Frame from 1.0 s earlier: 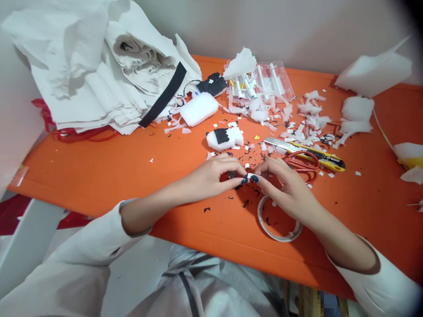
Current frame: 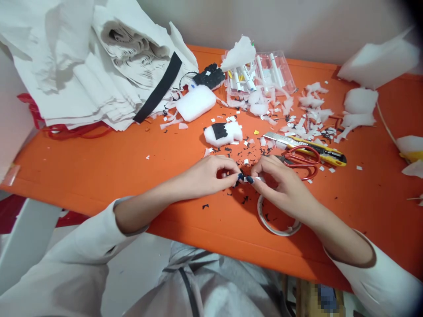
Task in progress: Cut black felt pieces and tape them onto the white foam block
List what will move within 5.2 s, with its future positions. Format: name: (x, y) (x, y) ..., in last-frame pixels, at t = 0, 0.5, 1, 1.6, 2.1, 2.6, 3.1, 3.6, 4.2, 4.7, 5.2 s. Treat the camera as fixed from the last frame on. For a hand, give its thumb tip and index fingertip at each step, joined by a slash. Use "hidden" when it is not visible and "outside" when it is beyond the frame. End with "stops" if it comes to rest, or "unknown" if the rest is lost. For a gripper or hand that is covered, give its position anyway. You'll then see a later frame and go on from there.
left hand: (236, 177)/(238, 184) (235, 179)/(238, 186) (235, 180)/(238, 186) (238, 179)/(240, 186) (240, 179)/(237, 185) (240, 169)/(237, 187) (242, 171)/(236, 175) (244, 172)/(241, 174) (246, 175)/(243, 177) (245, 180)/(247, 181) (246, 180)/(247, 181)
right hand: (253, 178)/(255, 183) (251, 179)/(254, 185) (250, 179)/(254, 185) (251, 179)/(254, 186) (250, 183)/(249, 185) (253, 176)/(249, 175) (251, 179)/(248, 173) (257, 174)/(256, 175) (256, 175)/(256, 173) (252, 177)/(254, 180) (252, 178)/(253, 179)

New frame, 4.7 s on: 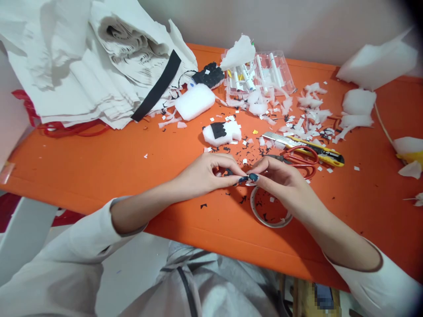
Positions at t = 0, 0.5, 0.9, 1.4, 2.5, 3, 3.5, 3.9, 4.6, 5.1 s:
red-handled scissors: (297, 160) (297, 160) (297, 160) (292, 162) (267, 198) (268, 198) (266, 198) (265, 198) (263, 195) (261, 194)
left hand: (243, 180)/(245, 181) (244, 180)/(245, 181) (243, 180)/(245, 182) (240, 172)/(240, 174) (246, 166)/(234, 173) (247, 169)/(234, 176) (246, 172)/(235, 178) (245, 172)/(234, 179) (242, 170)/(231, 176) (241, 169)/(230, 176)
right hand: (250, 177)/(252, 180) (250, 178)/(251, 179) (251, 179)/(252, 181) (300, 168)/(297, 159) (263, 197)/(266, 218) (261, 196)/(268, 217) (260, 191)/(263, 210) (257, 194)/(260, 211) (256, 191)/(257, 203) (253, 190)/(256, 205)

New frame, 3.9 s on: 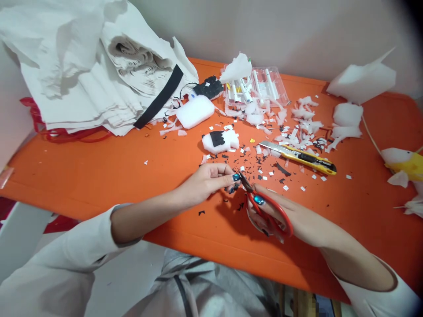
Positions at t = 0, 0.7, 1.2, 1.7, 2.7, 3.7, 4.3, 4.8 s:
small black felt cutout: (233, 186) (232, 186) (231, 185) (233, 186) (237, 184) (239, 191) (239, 188) (242, 190)
red-handled scissors: (261, 205) (259, 203) (257, 201) (270, 197) (284, 163) stops
left hand: (243, 180)/(232, 186) (240, 178)/(229, 184) (239, 177)/(228, 183) (245, 178)/(233, 185) (236, 191)/(245, 193) (242, 194)/(243, 198) (242, 186)/(238, 192) (243, 191)/(240, 197)
right hand: (254, 202)/(257, 218) (253, 198)/(254, 210) (249, 197)/(253, 212) (268, 192)/(260, 218) (255, 191)/(249, 197) (258, 194)/(250, 200) (253, 195)/(244, 189) (252, 193)/(246, 194)

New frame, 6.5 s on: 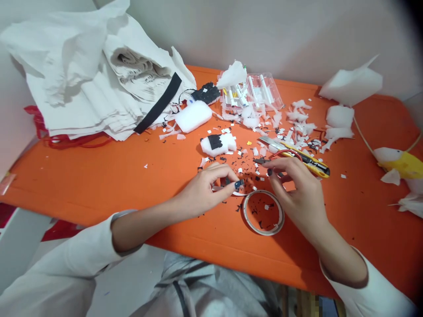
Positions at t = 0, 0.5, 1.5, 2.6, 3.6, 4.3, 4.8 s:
white foam block with black felt patch: (218, 144) (218, 144) (218, 144) (217, 145) (247, 176) stops
left hand: (235, 185)/(235, 189) (234, 176)/(232, 183) (240, 190)/(239, 193) (215, 156)/(210, 135) (243, 190)/(243, 166) (243, 191)/(243, 168) (240, 187)/(243, 162)
right hand: (272, 176)/(262, 172) (246, 199)/(236, 175) (251, 189)/(247, 189) (255, 184)/(252, 189) (261, 176)/(259, 179) (260, 177)/(266, 182) (273, 172)/(278, 173)

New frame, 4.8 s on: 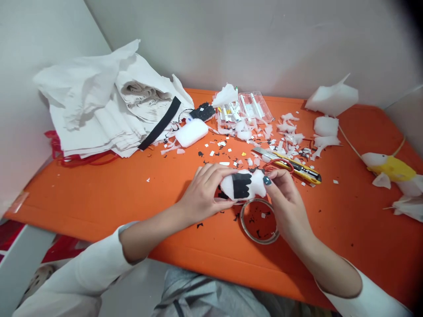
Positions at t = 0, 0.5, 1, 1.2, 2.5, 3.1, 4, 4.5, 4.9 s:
small black felt cutout: (225, 193) (225, 193) (226, 191) (226, 193) (228, 194) (232, 198) (227, 194) (233, 199) (229, 197)
white foam block with black felt patch: (243, 185) (220, 159) stops
strip of white tape: (224, 203) (224, 203) (220, 197) (225, 191) (228, 196) hidden hidden hidden (230, 198)
left hand: (236, 197)/(237, 173) (214, 164)/(211, 145) (223, 181)/(220, 189) (221, 184)/(209, 194) (224, 191)/(219, 197) (229, 198)/(231, 201) (219, 180)/(221, 183) (229, 197)/(233, 201) (226, 198)/(229, 202)
right hand: (264, 181)/(270, 181) (248, 196)/(245, 189) (236, 203)/(234, 202) (240, 201)/(239, 201) (240, 203)/(242, 201) (237, 199)/(239, 205) (236, 193)/(238, 199) (242, 198)/(240, 202) (241, 199)/(241, 204)

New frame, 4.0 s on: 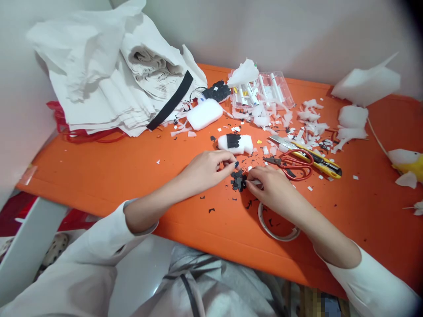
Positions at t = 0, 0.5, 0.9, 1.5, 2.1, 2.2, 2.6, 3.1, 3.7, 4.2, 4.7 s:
small black felt cutout: (239, 180) (246, 186) (243, 184) (246, 183) (248, 183) (248, 183) (245, 183) (244, 185) (242, 182) (246, 182) (246, 181)
strip of white tape: hidden hidden (250, 185) (261, 166) (265, 165) (266, 165) (260, 169) (262, 169) (258, 170) hidden hidden
left hand: (234, 165)/(234, 169) (243, 184)/(246, 188) (240, 184)/(242, 189) (245, 181)/(246, 187) (246, 182)/(246, 187) (245, 181)/(246, 185) (244, 183)/(242, 185) (244, 181)/(243, 182) (244, 177)/(242, 182) (245, 182)/(244, 188) (246, 183)/(243, 189)
right hand: (249, 181)/(249, 187) (256, 186)/(254, 190) (256, 186)/(256, 192) (255, 180)/(258, 170) (254, 179)/(262, 172) (255, 178)/(262, 172) (254, 180)/(257, 173) (253, 180)/(256, 174) (260, 174)/(257, 178) (254, 180)/(254, 187) (255, 180)/(254, 187)

